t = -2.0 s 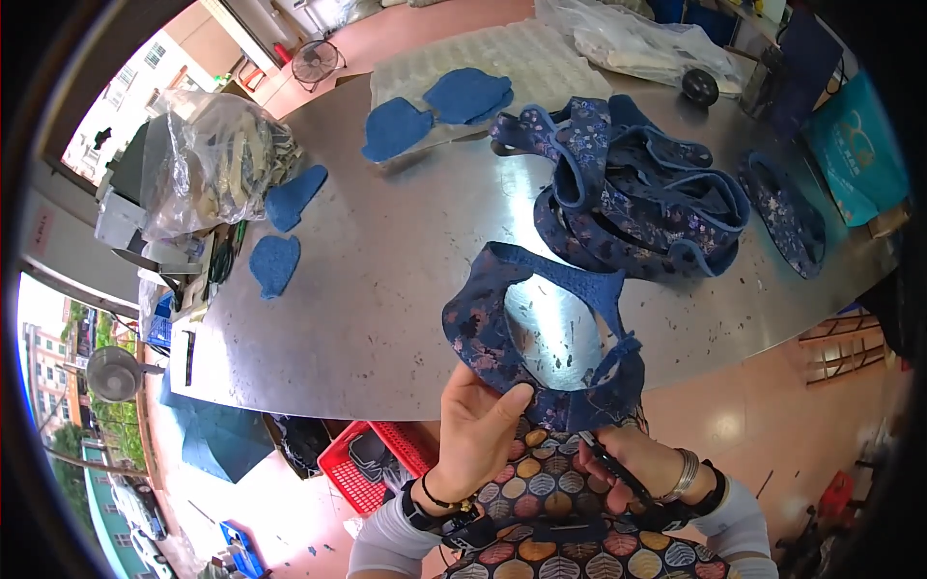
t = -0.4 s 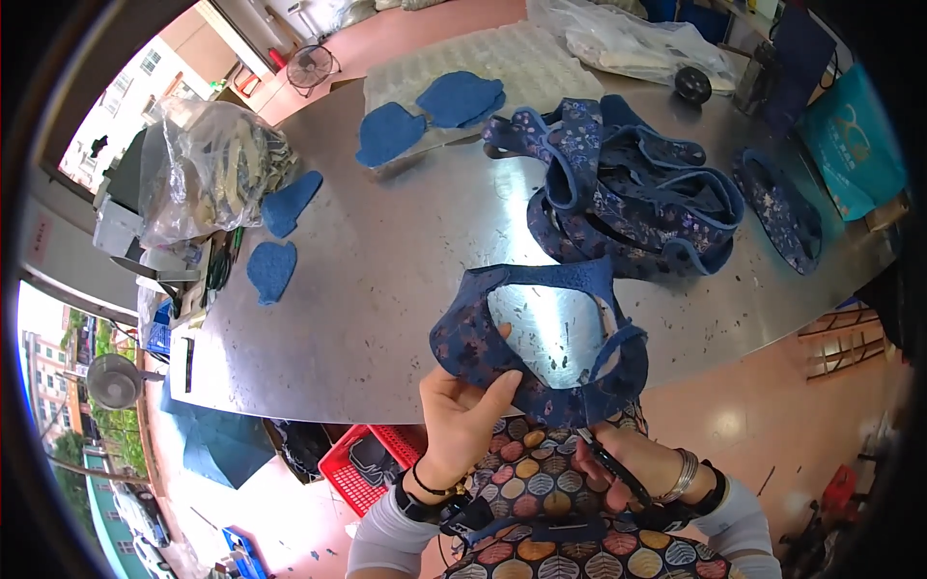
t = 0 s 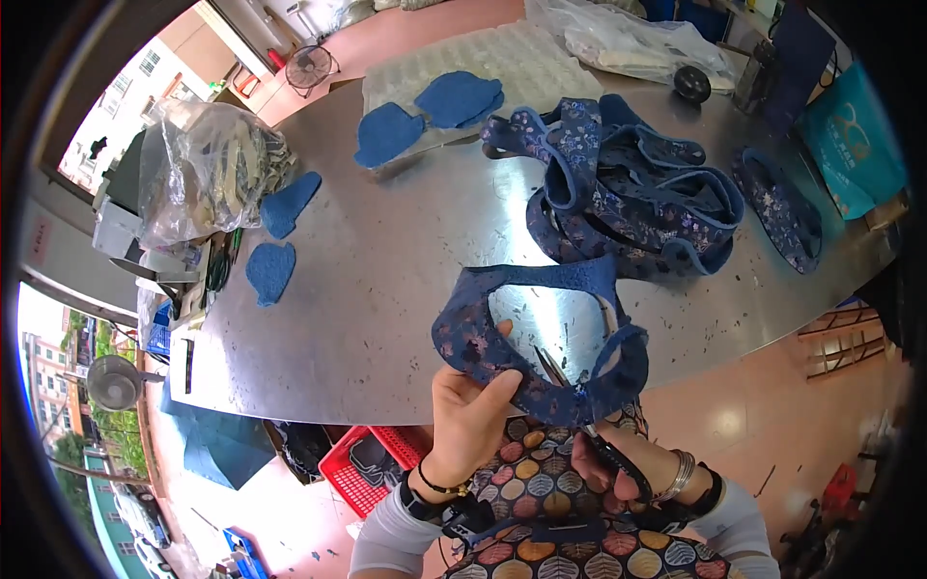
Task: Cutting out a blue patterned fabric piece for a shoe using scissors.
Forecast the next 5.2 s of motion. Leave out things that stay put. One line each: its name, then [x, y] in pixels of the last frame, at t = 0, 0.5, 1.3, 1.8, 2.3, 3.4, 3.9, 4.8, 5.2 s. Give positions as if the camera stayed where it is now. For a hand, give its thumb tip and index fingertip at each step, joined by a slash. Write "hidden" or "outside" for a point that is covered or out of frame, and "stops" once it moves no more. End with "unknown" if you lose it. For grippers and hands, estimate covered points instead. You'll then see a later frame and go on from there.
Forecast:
blue floral fabric shoe upper: [490, 352] [492, 353] [489, 352] [491, 350] [505, 351] [489, 350] [495, 350] [483, 356] [467, 358]
black-handled scissors: [589, 431] [583, 444] [585, 444] [591, 444] [593, 436] [586, 450] [592, 452] [593, 429] [581, 453]
left hand: [514, 379]/[504, 337] [520, 386]/[505, 337] [522, 385]/[502, 337] [525, 384]/[504, 341] [540, 387]/[525, 343] [516, 375]/[504, 336] [520, 376]/[511, 336] [529, 406]/[516, 370] [515, 411]/[481, 342]
right hand: [581, 462]/[577, 460] [588, 481]/[559, 456] [584, 494]/[568, 459] [575, 480]/[576, 452] [585, 444]/[573, 455] [577, 503]/[554, 439] [578, 495]/[549, 443] [586, 493]/[584, 460] [590, 444]/[578, 476]

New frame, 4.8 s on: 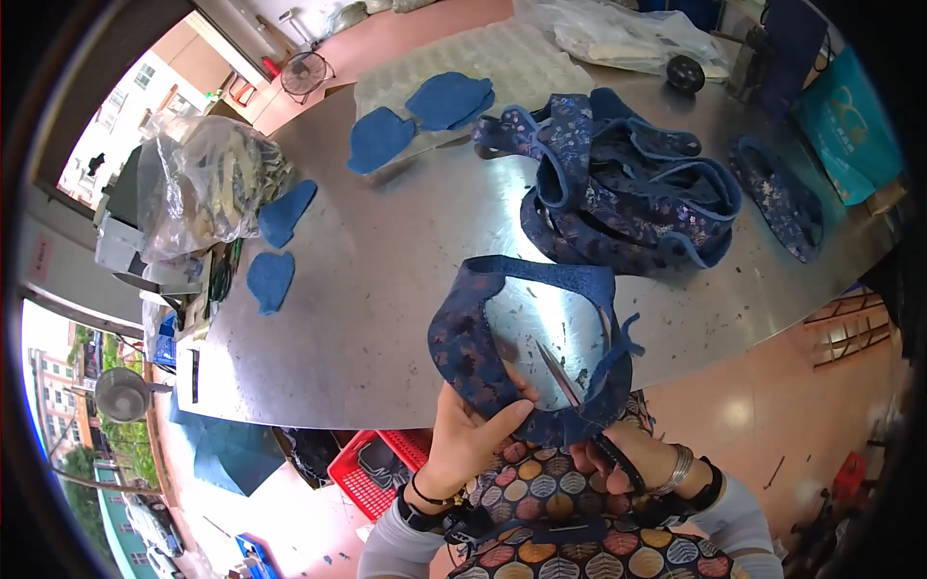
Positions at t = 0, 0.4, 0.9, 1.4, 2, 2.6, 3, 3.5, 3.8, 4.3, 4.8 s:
blue floral fabric shoe upper: [478, 359] [462, 361] [470, 362] [469, 361] [478, 362] [480, 357] [410, 329] [425, 317] [416, 327] [419, 333] [399, 331]
black-handled scissors: [594, 428] [582, 453] [579, 459] [586, 444] [581, 457] [578, 453] [569, 462] [504, 368] [698, 342] [824, 347] [558, 452]
thin blue fabric strip: [620, 347] [612, 361] [614, 359] [616, 356] [616, 356] [621, 352] [568, 368] [548, 365] [604, 363] [719, 362] hidden
left hand: [526, 408]/[512, 372] [511, 413]/[476, 345] [520, 411]/[487, 360] [519, 407]/[483, 342] [527, 416]/[500, 360] [530, 409]/[498, 350] [437, 376]/[442, 357] [453, 382]/[432, 340] [447, 375]/[423, 341] [453, 386]/[421, 340] [439, 383]/[428, 349]
right hand: [588, 493]/[586, 459] [590, 444]/[579, 476] [593, 531]/[564, 484] [586, 504]/[574, 469] [582, 530]/[546, 471] [565, 497]/[553, 462] [602, 500]/[611, 456] [525, 393]/[547, 360] [663, 357]/[679, 342] [817, 365]/[803, 364] [574, 484]/[582, 453]

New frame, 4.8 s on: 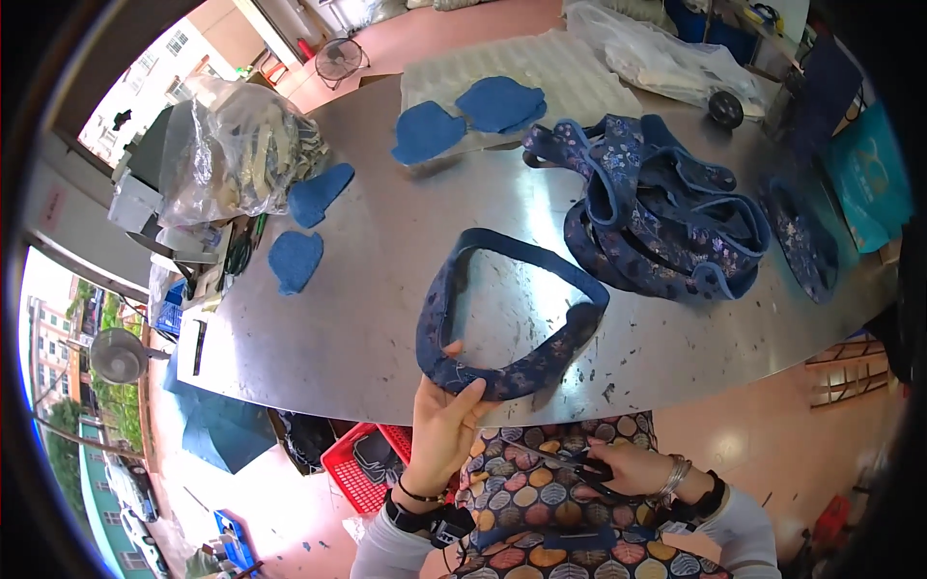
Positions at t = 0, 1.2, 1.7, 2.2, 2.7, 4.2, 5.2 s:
blue floral fabric shoe upper: [439, 326] [463, 344] [463, 345] [467, 344] [481, 342] stops
left hand: [475, 382]/[465, 347] [501, 416]/[481, 354] [499, 408]/[478, 348] [514, 411]/[491, 348] [528, 418]/[507, 354] [522, 407]/[481, 335] [492, 386]/[491, 363]
right hand: [585, 494]/[594, 465] [588, 529]/[570, 484] [576, 517]/[589, 479] [569, 462]/[569, 486] [578, 511]/[562, 475] [563, 469]/[552, 478] [580, 444]/[554, 476]

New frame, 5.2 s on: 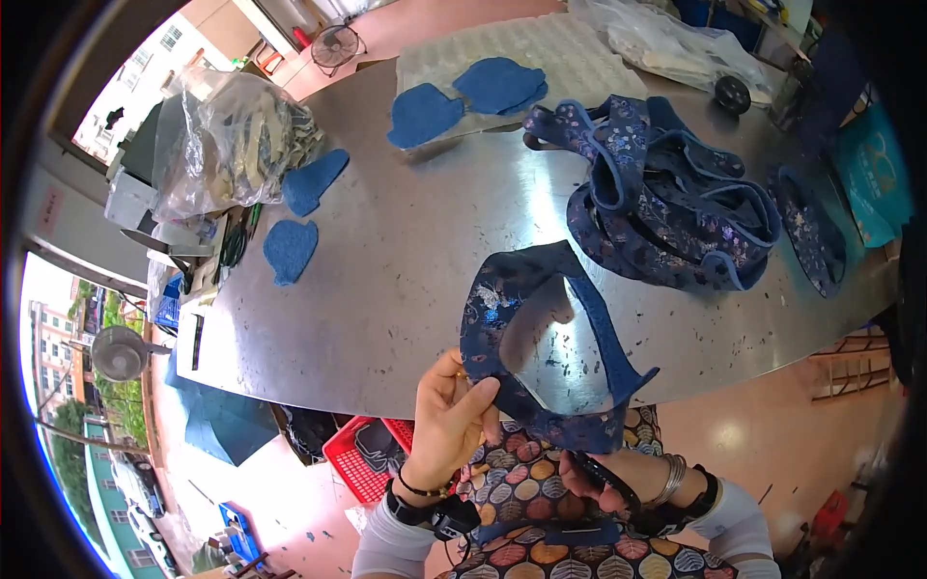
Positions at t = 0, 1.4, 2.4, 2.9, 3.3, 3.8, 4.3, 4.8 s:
blue floral fabric shoe upper: [484, 336] [488, 337] [493, 337] [491, 336] [495, 335] [499, 334] [485, 336] [448, 339]
black-handled scissors: [581, 459] [584, 461] [583, 463] [578, 457] [576, 457] [582, 457] [597, 392] [638, 394]
left hand: [490, 383]/[489, 358] [501, 393]/[493, 363] [505, 398]/[492, 364] [502, 393]/[501, 348] [508, 394]/[508, 350] [515, 396]/[514, 350] [498, 394]/[513, 372] [478, 384]/[480, 362]
right hand: [583, 439]/[556, 472] [577, 507]/[555, 470] [580, 519]/[553, 467] [575, 476]/[552, 467] [574, 478]/[553, 475] [575, 506]/[546, 451] [631, 436]/[581, 445] [656, 412]/[632, 423]

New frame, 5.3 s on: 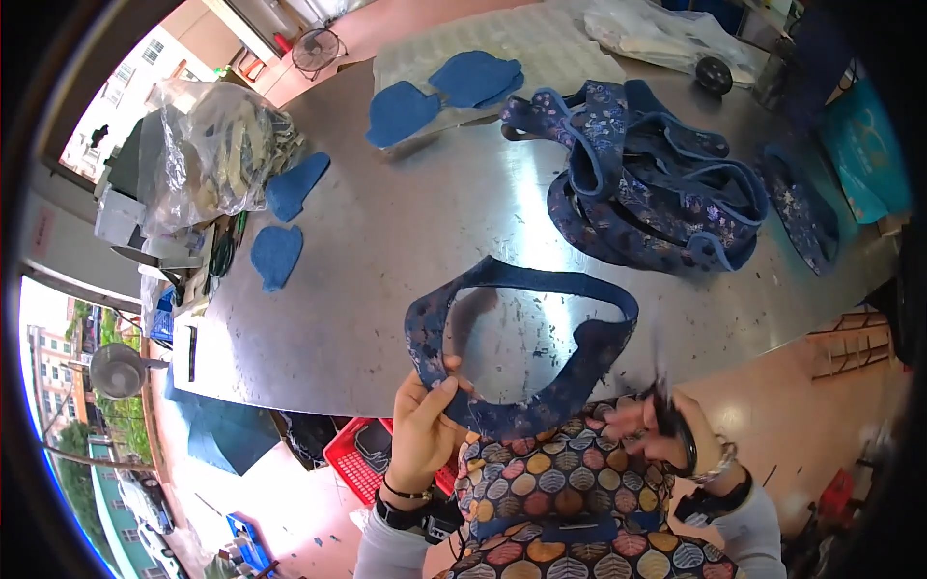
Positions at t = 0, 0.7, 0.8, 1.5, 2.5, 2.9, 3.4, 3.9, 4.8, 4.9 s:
blue floral fabric shoe upper: [429, 336] [436, 366] [435, 368] [432, 368] [458, 317] [467, 307] [524, 319] [527, 317] [508, 313] [507, 313]
black-handled scissors: [663, 398] [683, 320] [680, 321] [603, 308] [605, 271] [584, 283] [658, 277] [660, 285] [640, 285] [639, 285]
left hand: [449, 383]/[453, 361] [445, 424]/[447, 401] [445, 423]/[446, 400] [449, 441]/[442, 400] [443, 389]/[442, 354] [441, 373]/[439, 340] [443, 362]/[438, 324] [438, 358]/[432, 320] stops
right hand: [630, 454]/[638, 427] [629, 363]/[634, 362] [629, 365]/[633, 364] [592, 341]/[609, 317] [616, 311]/[633, 286] [575, 339]/[608, 303] [655, 310]/[666, 292] [646, 326]/[665, 308] [639, 323]/[659, 308] [638, 322]/[659, 307]

